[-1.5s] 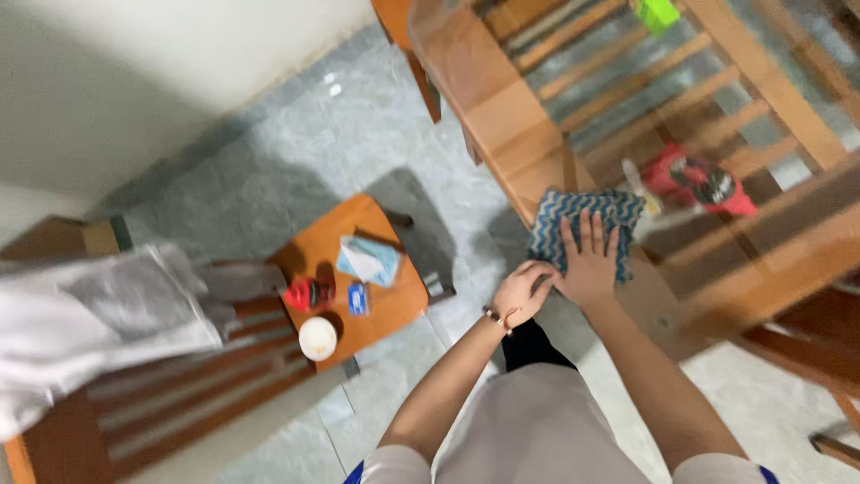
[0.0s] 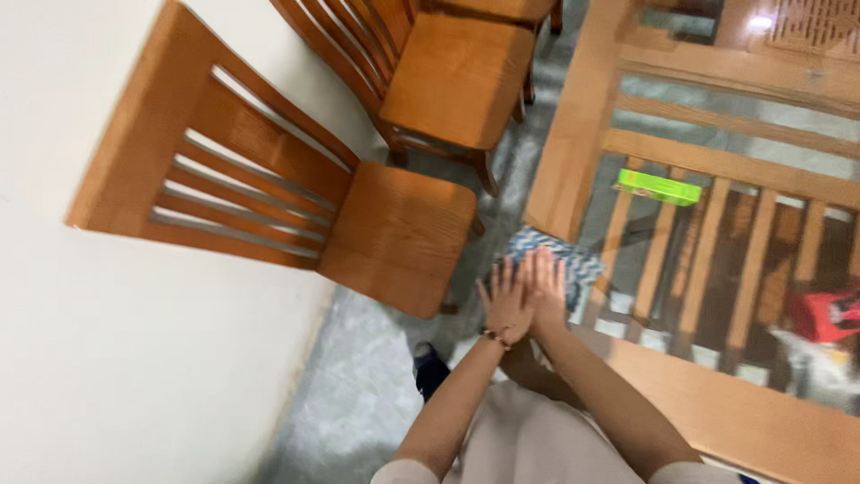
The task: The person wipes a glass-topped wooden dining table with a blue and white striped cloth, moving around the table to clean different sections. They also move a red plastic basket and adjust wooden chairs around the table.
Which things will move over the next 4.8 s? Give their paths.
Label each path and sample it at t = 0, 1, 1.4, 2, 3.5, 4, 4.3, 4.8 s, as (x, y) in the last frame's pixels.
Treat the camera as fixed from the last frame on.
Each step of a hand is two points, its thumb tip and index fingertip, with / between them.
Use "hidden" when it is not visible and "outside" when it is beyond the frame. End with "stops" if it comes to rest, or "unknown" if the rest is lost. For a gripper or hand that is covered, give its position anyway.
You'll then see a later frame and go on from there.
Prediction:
blue and white zigzag striped cloth: (551, 269) (565, 251) (600, 123) (623, 53) outside outside outside outside
left hand: (542, 290)/(524, 262) (568, 287)/(574, 236) (608, 136)/(621, 93) (628, 75)/(638, 32) outside outside outside outside
right hand: (533, 284)/(532, 248) (578, 252)/(593, 234) (575, 134)/(604, 109) (605, 58)/(636, 37) outside outside outside outside

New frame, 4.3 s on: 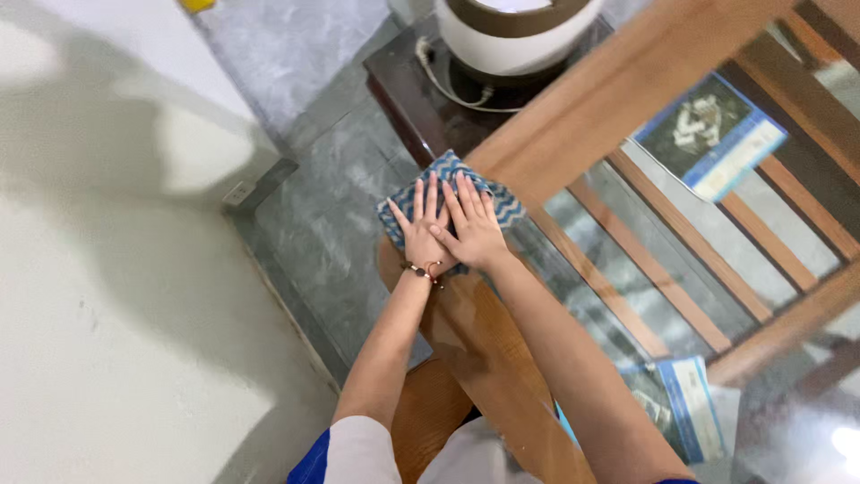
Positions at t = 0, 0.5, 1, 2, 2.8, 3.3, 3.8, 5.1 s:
blue and white zigzag striped cloth: (449, 210) (464, 302) (447, 283) outside (524, 390) (721, 170) outside (597, 478)
left hand: (461, 225)/(449, 186) (489, 334)/(481, 284) (498, 295)/(458, 244) (801, 18)/outside (565, 424)/(561, 371) (758, 228)/(784, 156) outside outside/(651, 466)
right hand: (436, 231)/(449, 187) (480, 317)/(480, 287) (655, 301)/(671, 275) (663, 233)/(706, 186) (676, 303)/(706, 252) (816, 247)/outside outside (795, 396)/(839, 367)

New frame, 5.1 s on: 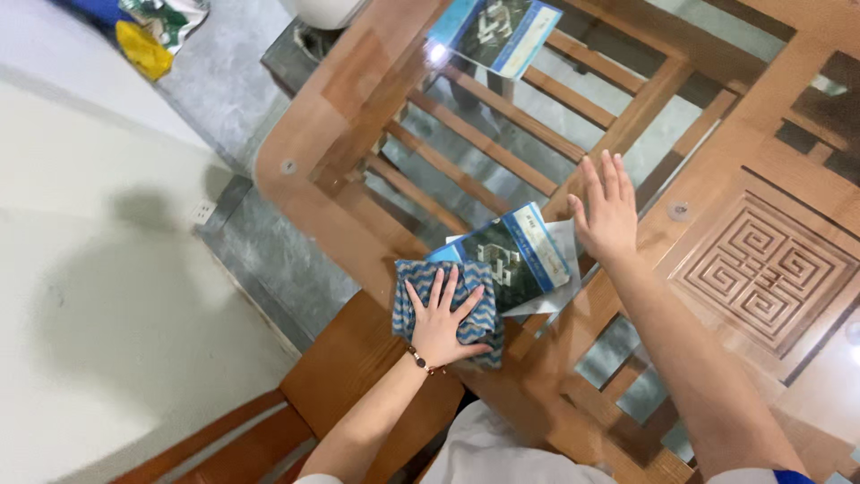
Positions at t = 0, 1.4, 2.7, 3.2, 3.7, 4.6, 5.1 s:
blue and white zigzag striped cloth: (446, 309) hidden (607, 256) (792, 30) (711, 143) (560, 353) (532, 410)
right hand: (576, 197)/(592, 159) (746, 139)/(778, 118) outside outside outside (700, 262)/(744, 227) (558, 339)/(569, 295)

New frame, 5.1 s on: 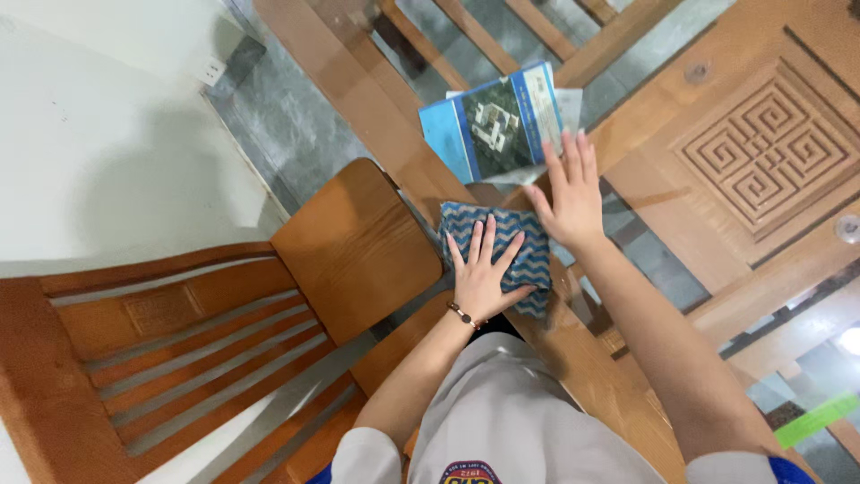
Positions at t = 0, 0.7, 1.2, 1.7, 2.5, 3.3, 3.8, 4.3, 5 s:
blue and white zigzag striped cloth: (494, 255) (638, 89) outside outside (569, 295) (789, 71) outside (827, 214) (664, 423)
left hand: (535, 288)/(523, 233) (670, 141)/(696, 63) outside outside (582, 334)/(610, 293) (841, 118)/(855, 38) outside (802, 274)/outside (624, 475)/(694, 470)
right hand: (531, 184)/(551, 137) (763, 103)/(820, 55) (762, 91)/(843, 38) (787, 115)/outside (748, 276)/(812, 256) outside outside outside (838, 451)/outside

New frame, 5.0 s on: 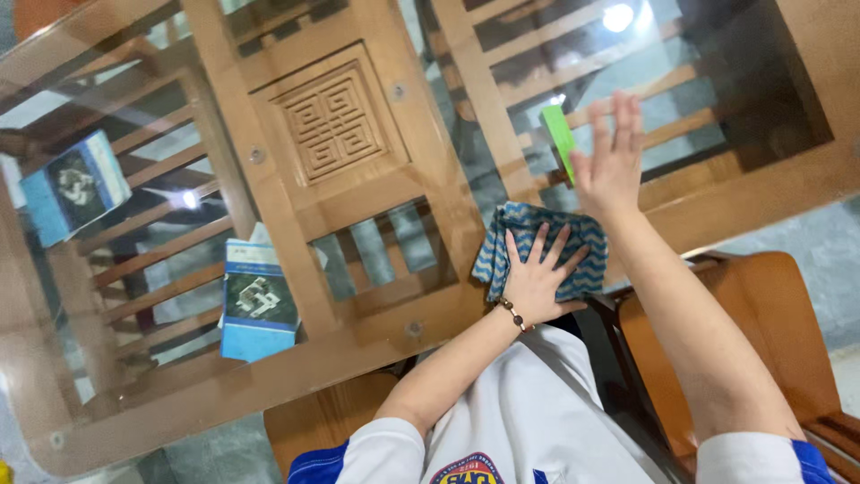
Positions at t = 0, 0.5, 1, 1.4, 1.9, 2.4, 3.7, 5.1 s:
blue and white zigzag striped cloth: (542, 255) (512, 159) (453, 69) outside outside (490, 45) outside (711, 160)
left hand: (581, 307)/(585, 248) (547, 206)/(552, 152) (484, 74)/(479, 39) outside outside (515, 58)/(513, 10) outside (733, 194)/(756, 141)
right hand: (566, 151)/(590, 103) (541, 167)/(550, 123) (466, 88)/(474, 43) outside outside (506, 66)/(536, 23) outside (726, 191)/(765, 157)

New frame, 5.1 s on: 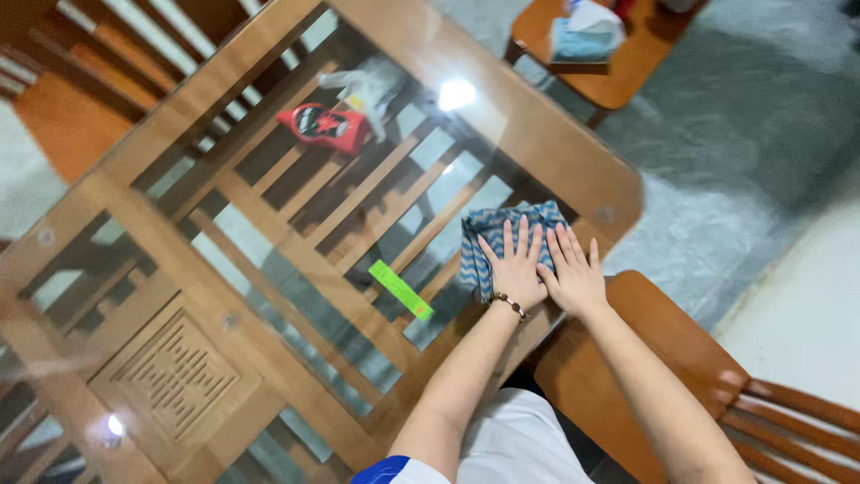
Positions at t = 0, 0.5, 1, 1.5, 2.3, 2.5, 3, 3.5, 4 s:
blue and white zigzag striped cloth: (515, 246) (583, 225) (543, 171) (485, 123) (447, 102) (439, 88) (385, 41) (316, 10) outside
left hand: (542, 267)/(534, 224) (613, 260)/(619, 210) (578, 171)/(554, 140) (514, 110)/(489, 82) (473, 85)/(443, 68) (465, 69)/(435, 55) (409, 22)/(382, 8) outside outside
right hand: (538, 265)/(550, 229) (614, 247)/(628, 213) (571, 164)/(561, 127) (508, 117)/(498, 84) (468, 89)/(446, 67) (460, 75)/(436, 53) (407, 27)/(383, 6) outside (457, 20)/outside

